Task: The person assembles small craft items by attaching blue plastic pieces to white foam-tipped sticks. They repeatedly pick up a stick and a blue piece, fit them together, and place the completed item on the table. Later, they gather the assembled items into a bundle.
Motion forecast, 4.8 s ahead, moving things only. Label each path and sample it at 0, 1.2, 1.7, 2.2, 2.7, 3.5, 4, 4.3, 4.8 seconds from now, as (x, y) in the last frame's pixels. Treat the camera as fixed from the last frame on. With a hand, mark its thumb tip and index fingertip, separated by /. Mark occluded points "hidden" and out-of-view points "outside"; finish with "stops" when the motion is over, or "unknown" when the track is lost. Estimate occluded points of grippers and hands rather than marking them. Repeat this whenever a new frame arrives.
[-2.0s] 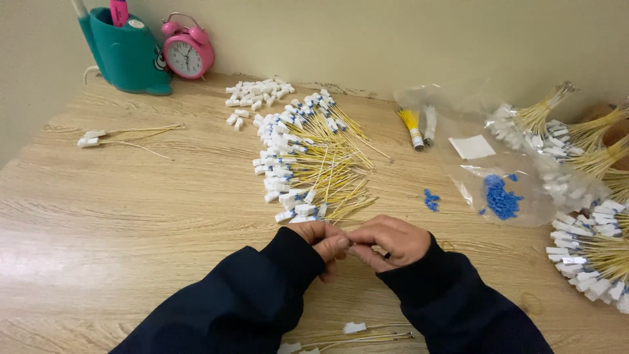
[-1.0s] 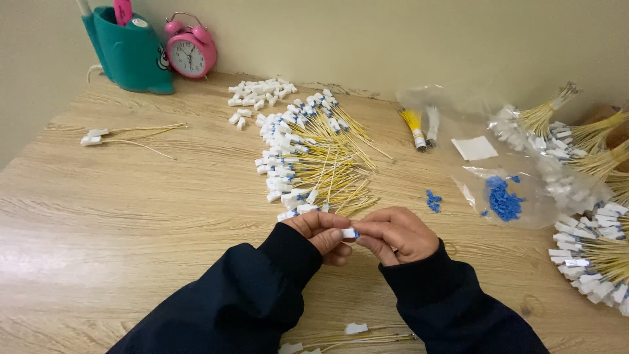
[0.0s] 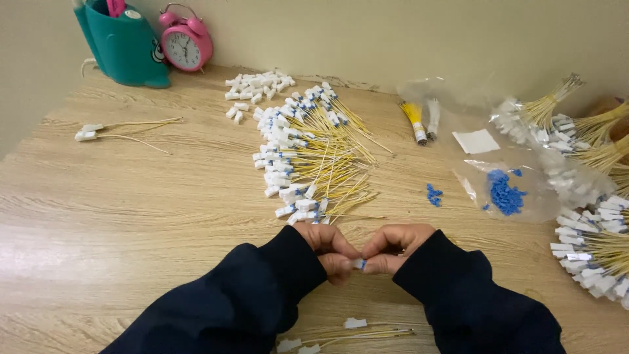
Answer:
white-tipped yellow wire: (356, 323) (343, 247) (338, 232) (341, 232) (353, 240) (353, 245) (352, 245) (353, 249) (348, 236)
left hand: (353, 267)/(354, 256) (349, 255)/(351, 250) (340, 238)/(343, 231) (343, 236)/(349, 226) (357, 244)/(355, 236) (358, 240)/(357, 237) (357, 238)/(354, 237) (357, 242)/(353, 239) (349, 227)/(353, 226)
right hand: (360, 266)/(363, 250) (349, 258)/(350, 252) (429, 206)/(439, 202) (416, 204)/(419, 202) (368, 240)/(367, 210) (370, 237)/(370, 216) (360, 243)/(352, 231) (361, 246)/(352, 230) (369, 239)/(351, 230)

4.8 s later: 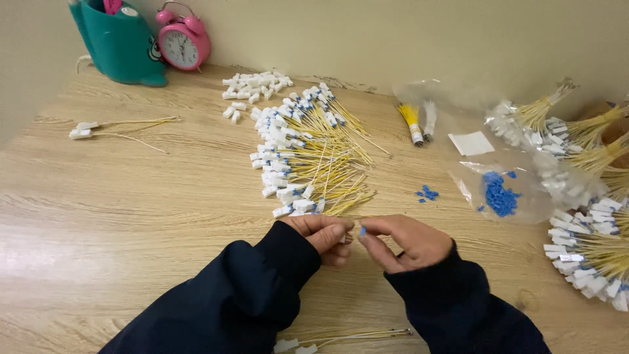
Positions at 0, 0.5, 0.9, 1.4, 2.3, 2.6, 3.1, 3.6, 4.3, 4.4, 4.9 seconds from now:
white-tipped yellow wire: (344, 237) (347, 230) (349, 233) (352, 243) (360, 268) (316, 218) hidden hidden hidden hidden hidden
small blue plastic piece: (363, 231) (356, 232) (359, 234) (361, 245) (368, 269) hidden hidden hidden hidden hidden hidden
white-tipped yellow wire: (286, 344) (286, 344) (286, 344) (286, 344) (286, 344) (286, 344) (324, 275) (337, 248) (343, 240) (346, 244) (354, 257)
small blue plastic piece: hidden hidden hidden hidden hidden hidden hidden hidden (420, 194) (396, 217) (383, 223)
white-tipped yellow wire: (307, 349) (307, 349) (307, 349) (307, 349) (307, 349) (307, 349) (341, 281) (347, 275) stops
left hand: (345, 228)/(349, 227) (338, 221)/(347, 215) (340, 228)/(345, 224) (344, 239)/(349, 234) (351, 266)/(356, 256) (329, 220)/(332, 212) (346, 234)/(349, 224) (338, 256)/(343, 242) (341, 242)/(346, 233) (348, 242)/(350, 236) (360, 245)/(358, 249)
right hand: (364, 240)/(347, 231) (359, 238)/(353, 224) (359, 233)/(353, 221) (359, 245)/(356, 235) (367, 267)/(370, 264) (355, 328)/(355, 298) (356, 280)/(366, 272) (414, 217)/(413, 212) (417, 200)/(421, 197) (399, 217)/(400, 215) (358, 248)/(364, 238)

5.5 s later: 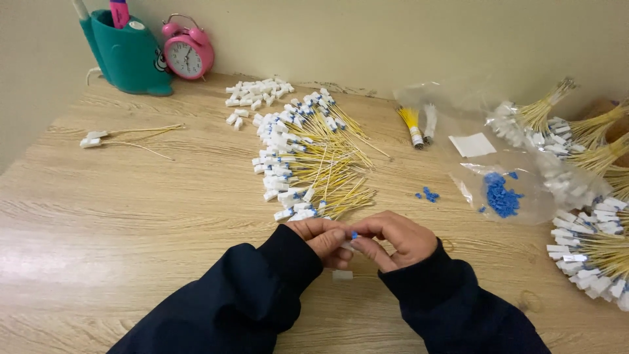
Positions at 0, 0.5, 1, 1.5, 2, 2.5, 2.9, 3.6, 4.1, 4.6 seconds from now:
white-tipped yellow wire: (347, 246) (346, 233) (347, 236) (350, 243) (354, 249) (351, 244) (316, 205) (317, 184) stops
small blue plastic piece: (355, 236) (356, 237) (356, 239) (356, 244) (361, 250) (355, 244) hidden hidden hidden hidden
white-tipped yellow wire: (342, 275) (342, 275) (342, 275) (342, 275) (342, 275) (342, 275) (342, 275) (341, 243) (341, 246) (346, 245)
left hand: (344, 233)/(350, 234) (339, 231)/(343, 218) (340, 232)/(345, 221) (345, 243)/(345, 234) (347, 251)/(347, 242) (350, 247)/(347, 237) (318, 212)/(316, 193) (344, 250)/(343, 242) (343, 254)/(344, 242) (343, 245)/(350, 238)
right hand: (351, 239)/(352, 227) (353, 238)/(353, 229) (354, 237)/(351, 231) (353, 242)/(351, 235) (363, 250)/(359, 243) (355, 242)/(360, 237) (359, 283)/(364, 263) (383, 236)/(381, 226) (413, 197)/(417, 196) (370, 231)/(366, 230)

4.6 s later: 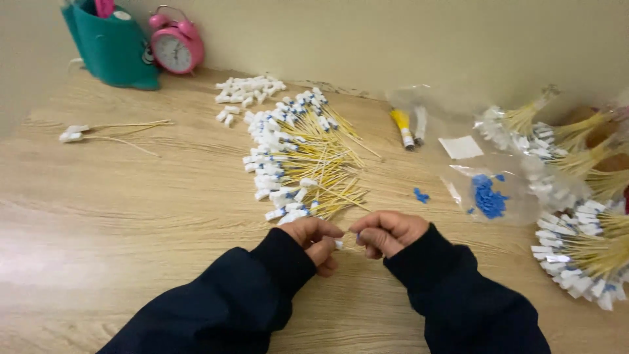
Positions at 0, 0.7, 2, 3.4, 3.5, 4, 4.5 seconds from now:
white-tipped yellow wire: (337, 244) (333, 242) (336, 236) (356, 263) (356, 258) (346, 242) (354, 241)
small blue plastic piece: (359, 239) (342, 233) (347, 240) (360, 265) (358, 260) (352, 242) (357, 244)
left hand: (334, 244)/(340, 237) (340, 240)/(339, 235) (332, 231)/(338, 219) (355, 267)/(351, 255) (353, 267)/(350, 257) (342, 240)/(342, 231) (347, 248)/(344, 235)
right hand: (361, 229)/(357, 229) (344, 234)/(344, 225) (342, 245)/(349, 231) (359, 263)/(364, 247) (358, 263)/(364, 250) (353, 241)/(355, 230) (357, 242)/(359, 235)

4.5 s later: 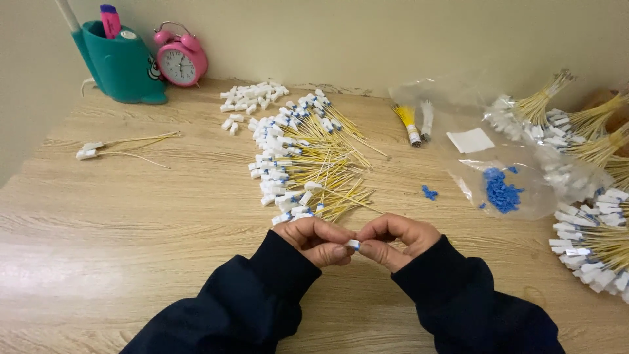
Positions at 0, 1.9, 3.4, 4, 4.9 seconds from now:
large pile of white-tipped wires: (305, 158) (305, 158) (317, 185) (317, 189) (315, 181)
left hand: (348, 251)/(345, 238) (284, 266)/(294, 253) (298, 145)/(280, 123) (272, 194)/(260, 165) (269, 207)/(272, 191)
right hand: (359, 244)/(361, 237) outside/(623, 316) (318, 140)/(327, 121) (329, 238)/(319, 204) (324, 232)/(316, 226)

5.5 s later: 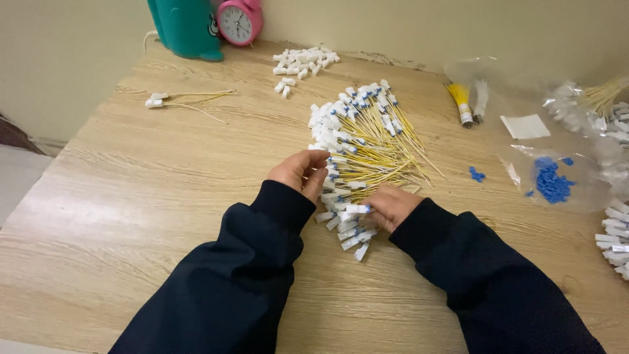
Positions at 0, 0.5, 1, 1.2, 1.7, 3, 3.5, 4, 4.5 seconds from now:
bunch of white-tipped wires: (362, 209) (379, 180) (384, 179) (392, 175) (371, 194) (291, 178) (311, 182) (325, 183) (315, 180)
bunch of white-tipped wires: hidden hidden hidden hidden hidden (353, 233) (374, 176) (352, 168) (362, 169)
left hand: (323, 170)/(326, 155) (330, 163)/(330, 145) (365, 178)/(381, 159) (382, 205)/(366, 168) (378, 205)/(372, 189) (313, 182)/(310, 177) (348, 192)/(338, 182) (363, 174)/(356, 192) (341, 174)/(342, 193)
right hand: (363, 217)/(367, 209) (383, 189)/(383, 189) (379, 184)/(380, 182) (384, 189)/(369, 191) (384, 197)/(368, 168) (364, 235)/(376, 219) (384, 187)/(390, 185) (360, 189)/(357, 201) (352, 191)/(355, 192)

